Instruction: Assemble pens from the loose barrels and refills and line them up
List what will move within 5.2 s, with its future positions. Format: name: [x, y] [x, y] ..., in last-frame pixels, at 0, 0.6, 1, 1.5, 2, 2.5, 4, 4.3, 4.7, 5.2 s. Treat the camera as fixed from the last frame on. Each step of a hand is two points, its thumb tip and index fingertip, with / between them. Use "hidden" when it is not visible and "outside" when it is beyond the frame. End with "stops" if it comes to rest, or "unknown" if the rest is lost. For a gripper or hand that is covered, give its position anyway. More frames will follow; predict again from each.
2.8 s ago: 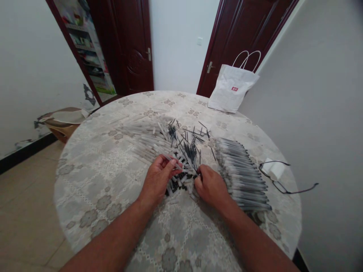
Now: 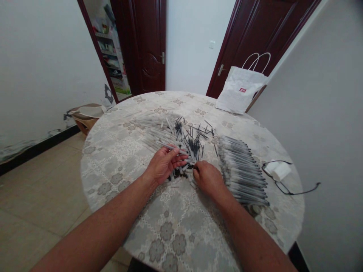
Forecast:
small black pen tip: [195, 166] [194, 157] [195, 156] [192, 158] [191, 157] [191, 159] hidden hidden hidden hidden
left hand: [181, 149]/[177, 150] [183, 151]/[179, 150] [183, 152]/[179, 150] [183, 153]/[180, 151] [184, 154]/[181, 152] [186, 155]/[182, 155] [186, 156]/[183, 156] [187, 157]/[184, 156] [187, 157]/[184, 157] [183, 153]/[181, 152]
right hand: [195, 170]/[196, 172] [194, 161]/[193, 156] [196, 158]/[196, 157] [192, 160]/[193, 159] [192, 161]/[193, 159] [193, 161]/[192, 163] [194, 164]/[193, 162] [195, 163]/[192, 169] [196, 162]/[193, 169] [203, 156]/[198, 169]

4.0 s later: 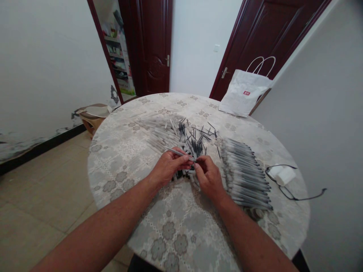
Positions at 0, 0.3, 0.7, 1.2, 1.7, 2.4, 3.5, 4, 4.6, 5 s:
translucent pen barrel: [181, 155] [183, 155] [183, 156] [186, 156] [188, 154] [189, 154] [186, 156] [186, 158] [192, 163] [238, 149]
translucent pen cap: hidden hidden hidden hidden [169, 170] [170, 152] [172, 149] [174, 152] [183, 160] hidden
left hand: [190, 156]/[187, 157] [190, 157]/[187, 157] [191, 158]/[188, 158] [187, 154]/[184, 153] [175, 170]/[174, 166] [174, 149]/[170, 147] [174, 147]/[170, 146] [175, 147]/[173, 148] [184, 157]/[183, 158] [161, 157]/[159, 158]
right hand: [197, 165]/[196, 162] [198, 164]/[195, 170] [199, 163]/[196, 169] [206, 157]/[201, 170] [202, 163]/[197, 160] [202, 164]/[199, 162] [197, 167]/[193, 164] [196, 163]/[196, 167] [203, 169]/[201, 169] [248, 153]/[247, 154]

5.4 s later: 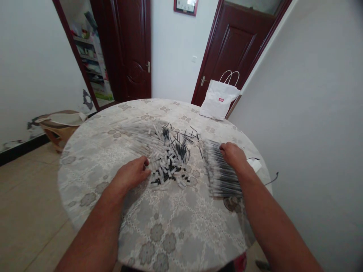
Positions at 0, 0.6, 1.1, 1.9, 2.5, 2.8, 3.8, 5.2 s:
translucent pen barrel: hidden hidden hidden hidden [141, 156] [144, 154] [152, 150] [157, 153]
black pen refill: hidden hidden [184, 151] [188, 152] [186, 152] [185, 151] [186, 149] [178, 157]
left hand: [148, 171]/[147, 167] [155, 171]/[157, 168] [154, 165]/[156, 165] [139, 163]/[144, 158] [144, 163]/[147, 161] [151, 157]/[152, 155] [146, 148]/[151, 148] [153, 150]/[158, 150]
right hand: [222, 150]/[221, 150] [182, 167]/[179, 160] [182, 164]/[181, 160] [190, 160]/[187, 158] [189, 163]/[185, 160] [188, 160]/[186, 159] [191, 154]/[189, 154] [189, 156]/[186, 155]

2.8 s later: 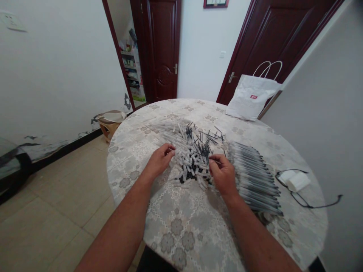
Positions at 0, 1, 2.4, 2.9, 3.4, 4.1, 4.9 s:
translucent pen barrel: [169, 150] [176, 147] [180, 150] [190, 160] [177, 149] [180, 150] [189, 156]
black pen refill: [208, 151] [209, 149] [200, 156] hidden hidden hidden hidden
small black pen tip: hidden hidden hidden hidden hidden [197, 172] [198, 160]
left hand: [174, 153]/[175, 151] [171, 144]/[175, 145] [177, 147]/[182, 147] [189, 158]/[194, 158] [172, 146]/[176, 148] [176, 147]/[180, 149] [185, 153]/[188, 152]
right hand: [211, 161]/[209, 160] [215, 155]/[213, 155] [212, 156]/[209, 155] [202, 163]/[195, 168] [203, 168]/[199, 166] [198, 176]/[198, 177] [199, 163]/[200, 161]

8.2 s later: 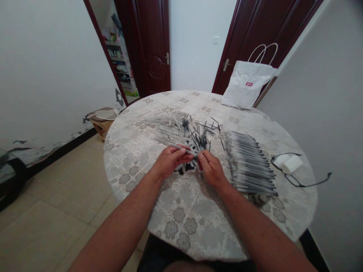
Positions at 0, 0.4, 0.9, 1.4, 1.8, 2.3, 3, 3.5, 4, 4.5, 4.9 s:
translucent pen barrel: [185, 150] [187, 151] [187, 150] [190, 146] [188, 147] [194, 144] [195, 145] [196, 145] [194, 144] [194, 145] [188, 147]
translucent pen cap: hidden hidden hidden [175, 174] [178, 171] [180, 148] [179, 141] stops
left hand: [187, 150]/[190, 149] [187, 150]/[190, 149] [190, 150]/[192, 150] [176, 178]/[178, 172] [177, 175]/[180, 170] [183, 152]/[183, 148] [180, 140]/[177, 138] [177, 137]/[174, 136] [178, 138]/[176, 138] [179, 138]/[176, 138] [176, 137]/[173, 137]
right hand: [200, 155]/[199, 163] [200, 155]/[199, 164] [199, 156]/[197, 161] [202, 153]/[199, 154] [201, 154]/[198, 155] [206, 150]/[204, 150] [210, 148]/[208, 148] [210, 148]/[209, 148] [209, 148]/[208, 148] [207, 150]/[206, 149] [198, 158]/[193, 153]

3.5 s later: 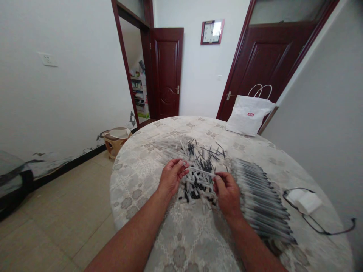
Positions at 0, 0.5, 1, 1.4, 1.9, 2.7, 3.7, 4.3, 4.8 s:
translucent pen barrel: [201, 172] [200, 170] [199, 171] [194, 173] [194, 171] [206, 180] [242, 161] hidden hidden
translucent pen cap: [187, 165] [186, 165] [186, 165] [184, 165] [184, 164] [198, 176] hidden hidden hidden
left hand: [184, 162]/[180, 161] [185, 163]/[182, 162] [185, 163]/[183, 162] [182, 162]/[180, 161] [184, 162]/[181, 161] [200, 173]/[199, 174] [189, 173]/[190, 172] [188, 175]/[190, 174] [192, 184]/[197, 180]
right hand: [216, 176]/[215, 175] [215, 176]/[214, 175] [213, 178]/[212, 176] [203, 185]/[199, 179] [204, 179]/[202, 183] [214, 187]/[213, 188] [255, 165]/[250, 164] [212, 186]/[212, 183] [211, 186]/[213, 185]

